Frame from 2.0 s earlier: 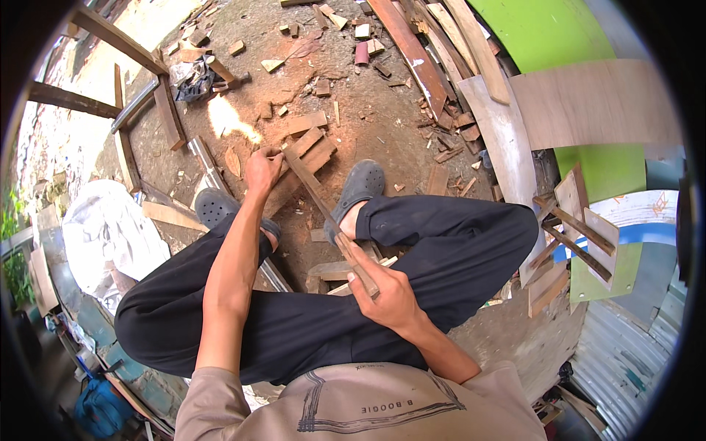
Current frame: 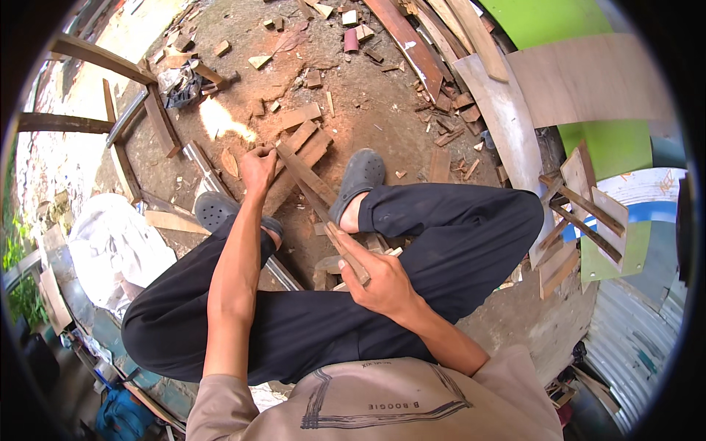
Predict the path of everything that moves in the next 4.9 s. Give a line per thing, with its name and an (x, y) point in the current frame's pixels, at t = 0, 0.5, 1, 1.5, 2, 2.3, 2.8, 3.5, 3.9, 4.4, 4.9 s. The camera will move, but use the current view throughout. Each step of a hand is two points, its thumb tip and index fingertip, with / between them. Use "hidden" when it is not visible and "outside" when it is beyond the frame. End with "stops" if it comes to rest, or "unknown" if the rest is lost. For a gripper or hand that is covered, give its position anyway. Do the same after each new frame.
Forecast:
hand saw with wooden handle: (325, 219) (322, 218) (328, 213) (312, 189) (301, 172) (320, 196) (315, 199) (281, 159) (321, 206) (294, 184) (303, 194)
left hand: (274, 150)/(271, 149) (275, 147)/(273, 147) (276, 144)/(272, 146) (273, 148)/(269, 149) (274, 148)/(272, 150) (277, 150)/(274, 149) (284, 148)/(281, 147) (286, 146)/(284, 145) (288, 147)/(286, 147) (281, 167)/(285, 163) (308, 170)/(286, 166)
right hand: (343, 266)/(341, 234) (340, 267)/(337, 232) (347, 255)/(344, 224) (331, 232)/(329, 202) (320, 206)/(318, 181) (340, 227)/(336, 199) (339, 234)/(337, 206) (308, 186)/(309, 165) (354, 244)/(351, 216) (318, 212)/(316, 186) (328, 230)/(324, 203)

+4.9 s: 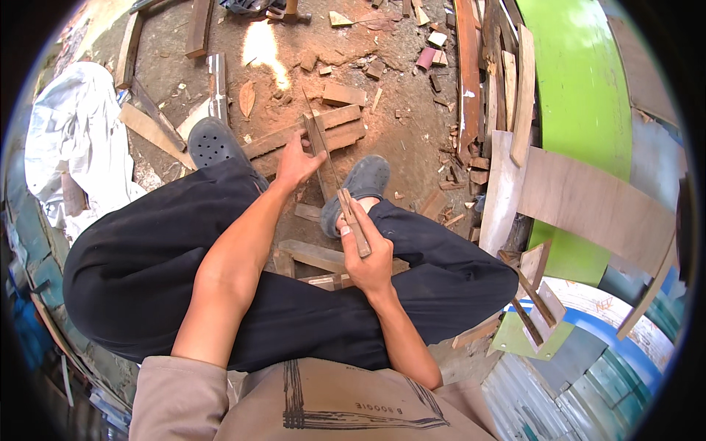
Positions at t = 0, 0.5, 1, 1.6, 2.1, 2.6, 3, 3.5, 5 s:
hand saw with wooden handle: (336, 182) (333, 179) (334, 177) (342, 187) (351, 200) (342, 188) (309, 119) (316, 134) (336, 181)
left hand: (325, 152)/(301, 134) (336, 157)/(302, 144) (315, 132)/(298, 120) (296, 119)/(293, 117) (293, 121)/(289, 120) (297, 124)/(295, 120) (296, 132)/(296, 121) (304, 135)/(304, 122) (307, 135)/(309, 119)
right hand: (346, 231)/(353, 202) (347, 224)/(352, 195) (344, 222)/(349, 194) (350, 231)/(356, 197) (357, 253)/(363, 217) (351, 240)/(357, 208) (316, 166)/(322, 142) (325, 183)/(333, 158) (356, 235)/(362, 207)

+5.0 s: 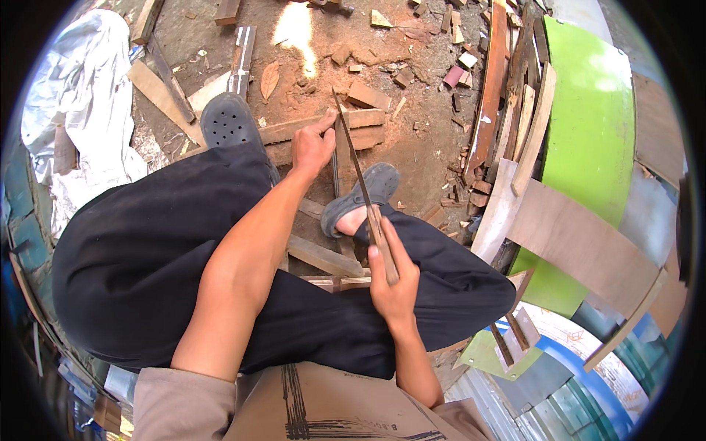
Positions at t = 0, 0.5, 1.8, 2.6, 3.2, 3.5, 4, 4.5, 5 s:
hand saw with wooden handle: (363, 189) (357, 148) (357, 146) (377, 225) (382, 218) (353, 117) (356, 116) (364, 190) (377, 216)
left hand: (331, 131)/(335, 115) (336, 125)/(337, 114) (329, 123)/(328, 113) (319, 129)/(315, 112) (318, 124)/(319, 111) (310, 103)/(320, 110) (309, 103)/(321, 116) (310, 108)/(321, 123) (317, 109)/(328, 128)
right hand: (375, 247)/(384, 218) (364, 195)/(375, 167) (356, 186)/(366, 161) (375, 274)/(390, 241) (385, 282)/(394, 249) (346, 161)/(355, 135) (355, 164)/(363, 140) (373, 239)/(383, 210) (390, 274)/(398, 247)

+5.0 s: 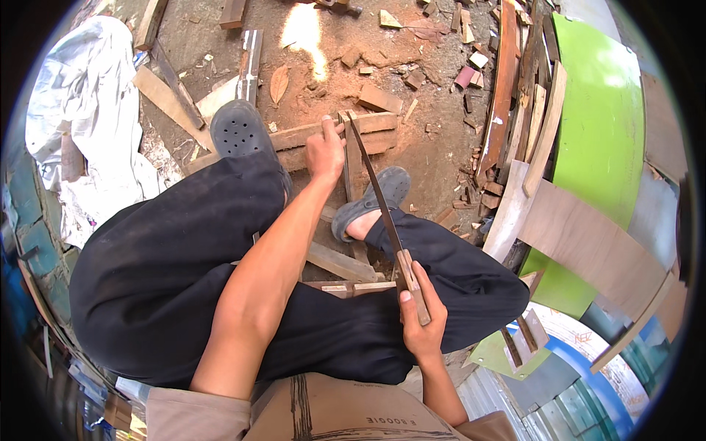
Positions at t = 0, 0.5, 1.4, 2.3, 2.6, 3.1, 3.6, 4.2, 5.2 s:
hand saw with wooden handle: (389, 224) (365, 179) (361, 138) (380, 227) (360, 121) (383, 222) (353, 118) (355, 107) (356, 110)
left hand: (326, 115)/(338, 133) (323, 116)/(338, 133) (323, 114)/(340, 128) (310, 111)/(326, 126) (324, 116)/(326, 124) (293, 147)/(288, 119) (354, 145)/(339, 117) (369, 137)/(353, 107) (352, 109)/(350, 104)
right hand: (403, 282)/(410, 254) (376, 234)/(385, 207) (365, 187)/(374, 163) (382, 274)/(395, 243) (367, 177)/(376, 155) (390, 266)/(400, 236) (358, 154)/(367, 127) (365, 143)/(377, 116) (361, 140)/(373, 120)

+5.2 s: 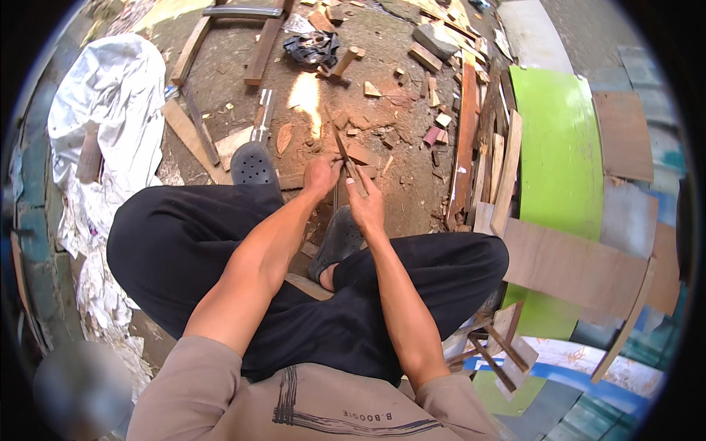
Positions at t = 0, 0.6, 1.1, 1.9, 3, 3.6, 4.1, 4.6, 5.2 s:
hand saw with wooden handle: (345, 158) (367, 226) (357, 191) (361, 183) (368, 196) (363, 205) (375, 217) (379, 205) (364, 196)
left hand: (341, 161)/(339, 157) (326, 156)/(322, 153) (332, 160)/(326, 153) (333, 181)/(331, 164) (340, 162)/(335, 159) (332, 173)/(340, 164) (342, 195)/(334, 172) (358, 192)/(344, 168) (356, 190)/(339, 175)
right hand: (349, 180)/(357, 167) (362, 258)/(370, 235) (350, 221)/(358, 203) (357, 211)/(365, 194) (374, 223)/(378, 206) (371, 238)/(377, 220) (385, 248)/(388, 232) (390, 232)/(392, 216) (379, 232)/(385, 214)

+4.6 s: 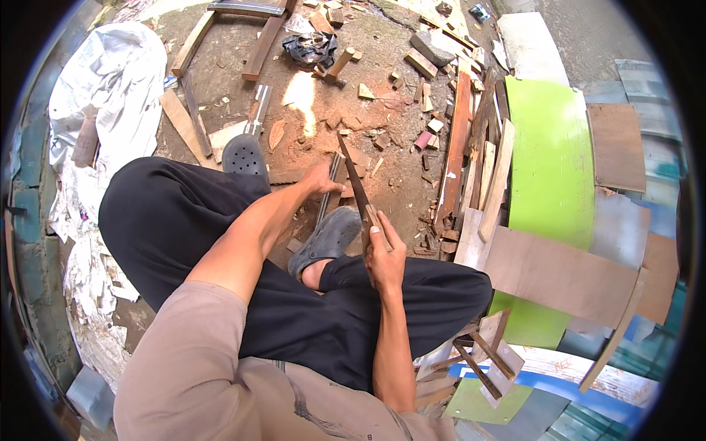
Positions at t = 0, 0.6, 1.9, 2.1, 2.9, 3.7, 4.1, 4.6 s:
hand saw with wooden handle: (363, 201) (347, 191) (352, 202) (362, 221) (358, 206) (340, 159) (365, 221) (342, 159)
left hand: (344, 191)/(331, 167) (342, 188)/(326, 173) (322, 156)/(318, 153) (323, 156)/(320, 154) (317, 165)/(323, 155) (320, 169)/(326, 156) (324, 157)/(321, 151) (324, 151)/(328, 162)
right hand: (372, 228)/(376, 213) (361, 227)/(368, 210) (361, 242)/(366, 218) (369, 263)/(375, 236) (366, 241)/(370, 218) (344, 193)/(351, 177) (375, 259)/(382, 240) (354, 198)/(358, 183)

